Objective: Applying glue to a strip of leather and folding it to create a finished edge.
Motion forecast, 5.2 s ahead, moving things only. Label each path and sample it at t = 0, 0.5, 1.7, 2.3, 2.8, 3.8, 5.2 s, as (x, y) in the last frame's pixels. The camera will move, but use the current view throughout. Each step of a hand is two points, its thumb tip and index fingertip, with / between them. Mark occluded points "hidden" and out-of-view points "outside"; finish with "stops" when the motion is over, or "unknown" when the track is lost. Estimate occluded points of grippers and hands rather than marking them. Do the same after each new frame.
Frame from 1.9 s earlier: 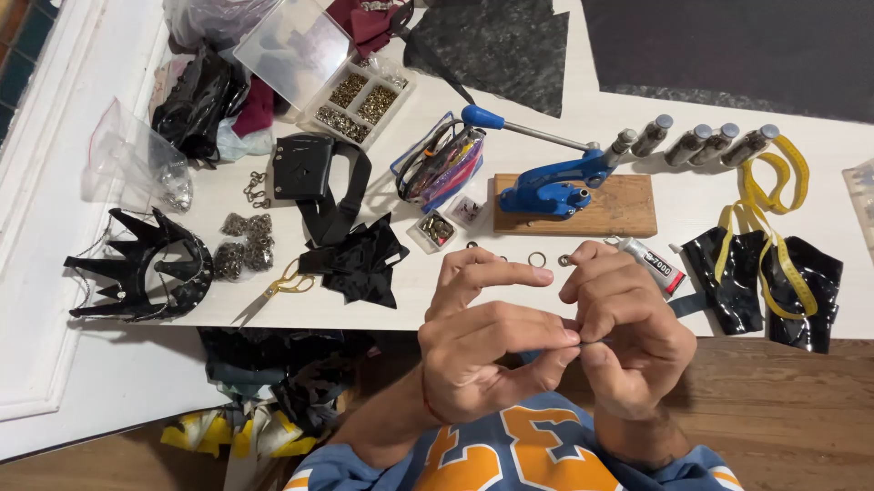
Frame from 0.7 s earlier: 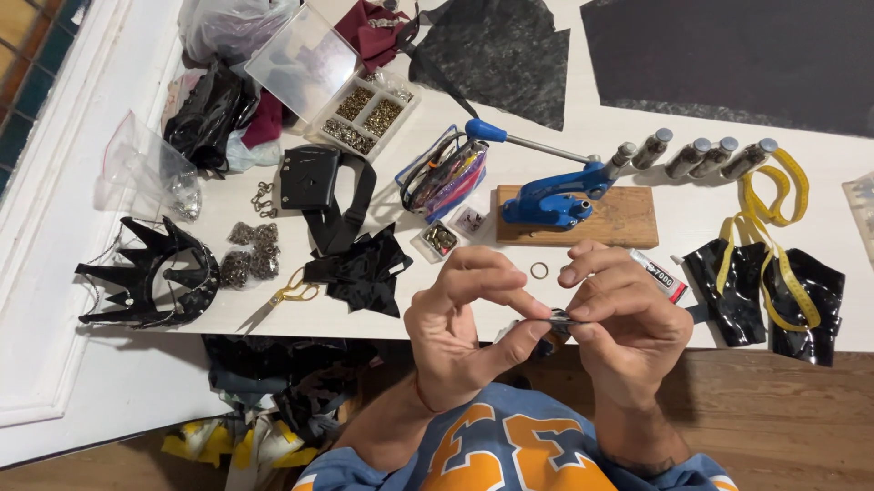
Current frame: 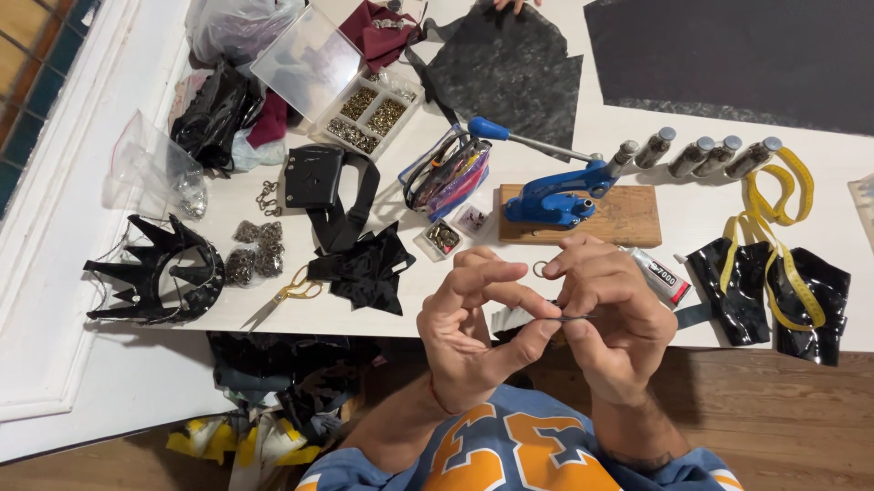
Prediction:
long dark leather strip: (560, 323) (563, 319) (516, 275) (531, 266) (525, 296) (499, 325) (512, 332)
left hand: (550, 327)/(521, 274) (554, 320)/(495, 245) (512, 261)/(451, 194) (504, 266)/(494, 232) (470, 249)/(463, 230) (426, 338)/(417, 322) (468, 347)/(437, 327)
right hand: (565, 314)/(571, 308) (571, 311)/(570, 303) (520, 290)/(537, 272) (521, 269)/(538, 250) (550, 317)/(530, 251) (558, 305)/(573, 287) (534, 359)/(549, 330)

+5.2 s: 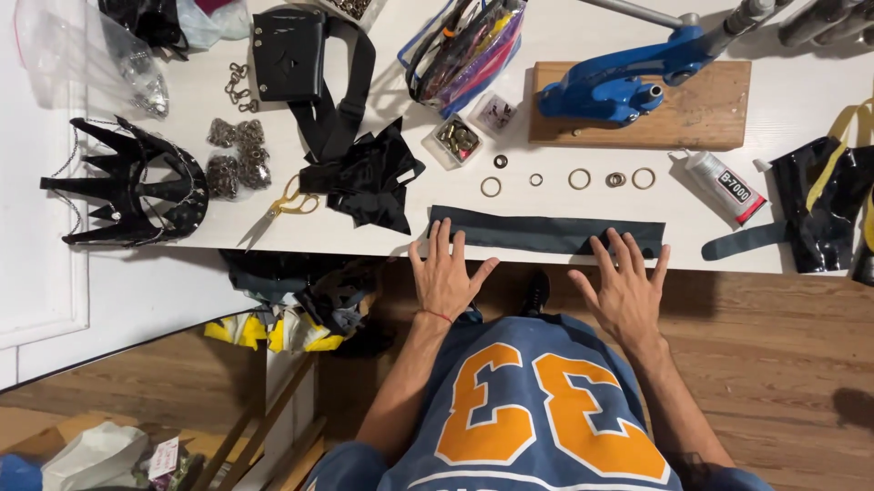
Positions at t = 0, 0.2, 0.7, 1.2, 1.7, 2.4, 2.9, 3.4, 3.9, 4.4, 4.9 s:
B-7000 glue tube: (724, 187) (724, 187) (724, 187) (724, 187) (724, 187) (724, 187) (724, 187) (728, 174) (752, 153) (747, 221) (691, 273)
left hand: (495, 261)/(458, 234) (493, 260)/(461, 227) (516, 276)/(496, 243) (498, 265)/(468, 240) (408, 241)/(396, 226) (366, 226)/(363, 221) (367, 232)/(363, 231) (411, 219)/(402, 213) (575, 194)/(571, 177) (684, 229)/(676, 198) (688, 287)/(678, 232)
right hand: (573, 275)/(596, 240) (571, 275)/(595, 240) (527, 279)/(549, 240) (572, 277)/(599, 248) (714, 266)/(726, 259) (767, 284)/(780, 285) (786, 261)/(807, 273) (712, 193)/(754, 156) (717, 173)/(757, 139) (775, 222)/(717, 193) (705, 261)/(623, 251)

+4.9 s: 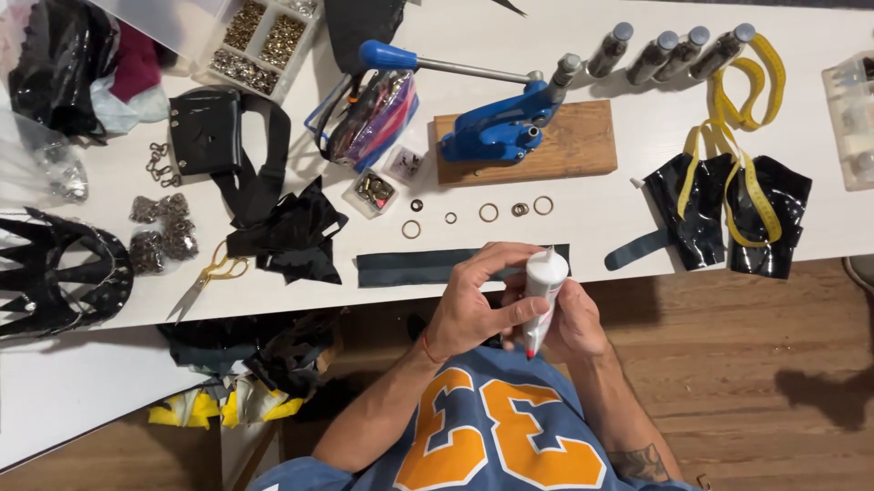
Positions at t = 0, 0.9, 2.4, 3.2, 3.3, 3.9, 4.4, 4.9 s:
B-7000 glue tube: (542, 296) (533, 292) (516, 288) (496, 295) (492, 299) (479, 312) (524, 310) (521, 304)
left hand: (545, 308)/(541, 262) (494, 319)/(493, 290) (474, 325)/(477, 285) (475, 334)/(463, 288) (481, 343)/(464, 283) (481, 347)/(469, 298) (526, 357)/(514, 296) (513, 353)/(494, 277)
right hand: (574, 283)/(515, 282) (588, 306)/(495, 289) (572, 282)/(478, 289) (538, 307)/(470, 284) (527, 323)/(471, 282) (517, 321)/(485, 283) (566, 290)/(522, 274) (547, 299)/(509, 285)

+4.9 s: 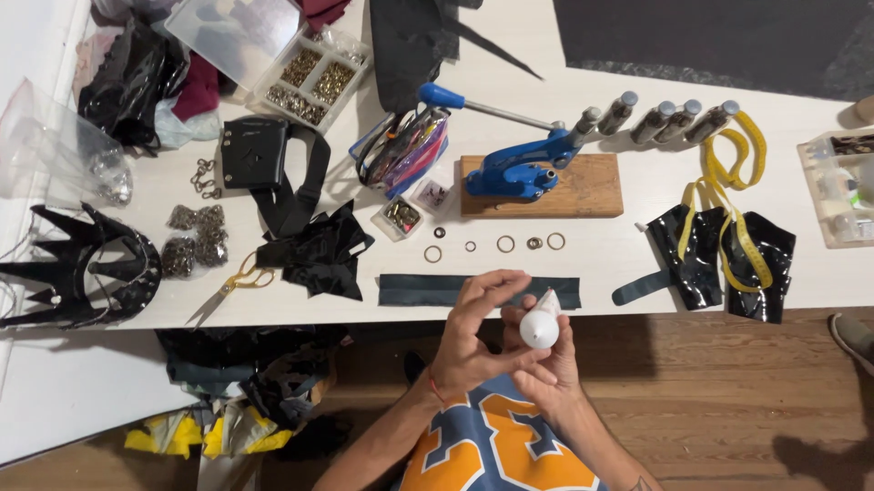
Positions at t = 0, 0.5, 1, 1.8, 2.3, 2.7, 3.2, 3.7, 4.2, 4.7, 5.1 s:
B-7000 glue tube: (542, 322) (546, 307) (514, 315) (505, 324) (486, 311) (488, 301) (470, 294) stops
left hand: (542, 356)/(527, 284) (430, 340)/(419, 331) (375, 322)/(368, 309) (384, 310)/(381, 302) (392, 310)/(387, 305) (450, 340)/(439, 320) (454, 342)/(435, 320) (452, 341)/(437, 321) (454, 342)/(437, 320) stops
right hand: (565, 318)/(530, 306) (568, 314)/(544, 297) (526, 314)/(513, 306) (499, 326)/(496, 312) (469, 318)/(475, 299) (476, 308)/(479, 292) (458, 305)/(461, 291) stops

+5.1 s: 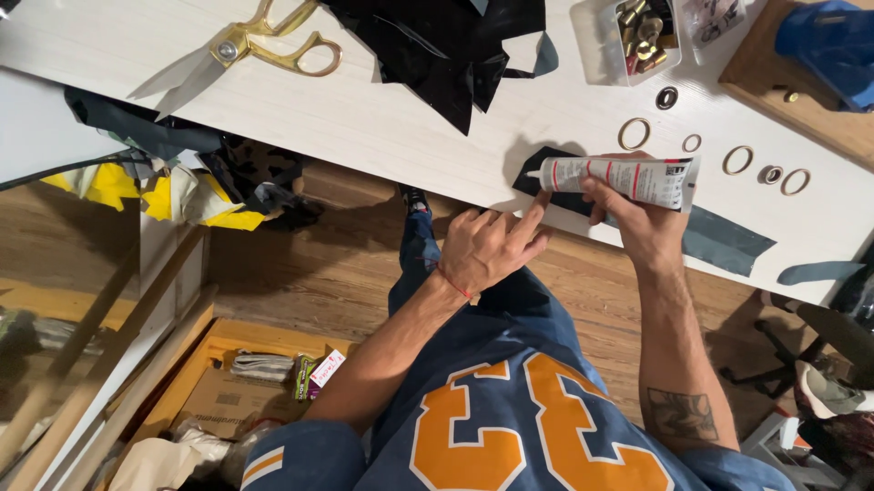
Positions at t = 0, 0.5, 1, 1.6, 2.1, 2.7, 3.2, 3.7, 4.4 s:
B-7000 glue tube: (617, 179) (620, 174) (625, 167) (634, 161) (642, 166) (654, 174) (668, 183) (681, 192) (686, 202)
left hand: (544, 232)/(545, 190) (548, 229)/(548, 187) (558, 237)/(549, 177) (559, 239)/(544, 176) (557, 237)/(545, 174) (556, 236)/(544, 175) (557, 234)/(543, 173) (556, 234)/(541, 173) (547, 228)/(534, 168)
right hand: (587, 182)/(598, 169) (593, 177)/(602, 162) (597, 170)/(606, 155) (605, 163)/(617, 150) (618, 166)/(630, 153) (630, 173)/(640, 164) (644, 179)/(650, 170) (654, 188)/(664, 182) (662, 194)/(671, 189)

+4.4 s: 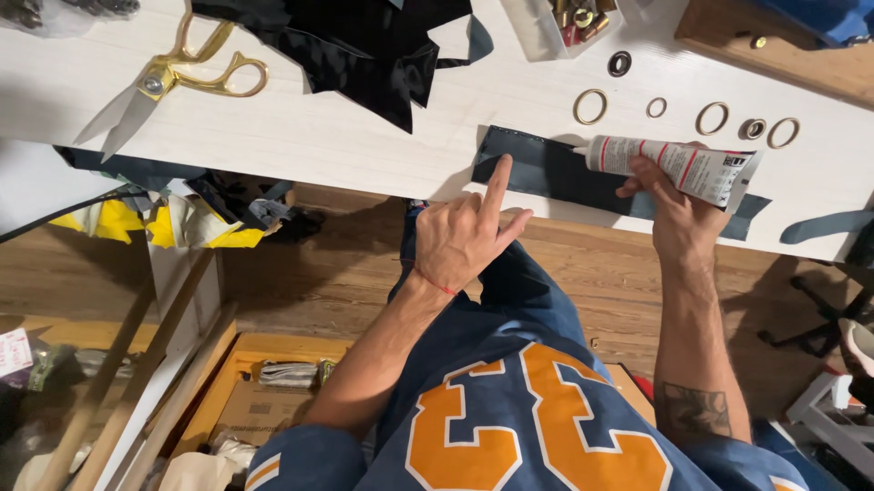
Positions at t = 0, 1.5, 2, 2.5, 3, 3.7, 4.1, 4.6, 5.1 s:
B-7000 glue tube: (672, 166) (698, 187) (709, 194) (726, 200) (737, 204) (748, 210) (755, 216) (770, 225) (777, 232)
left hand: (528, 213)/(502, 154) (514, 207)/(493, 154) (511, 207)/(486, 154) (507, 208)/(484, 153) (502, 206)/(481, 150) (492, 203)/(471, 148) (491, 201)/(467, 146) (486, 207)/(460, 150) (486, 212)/(462, 150)
right hand: (645, 162)/(655, 155) (668, 180)/(684, 177) (680, 184)/(694, 181) (698, 189)/(710, 182) (706, 193)/(716, 192) (717, 197)/(727, 196) (725, 203)/(729, 206) (742, 208)/(754, 208) (751, 214)/(759, 214)

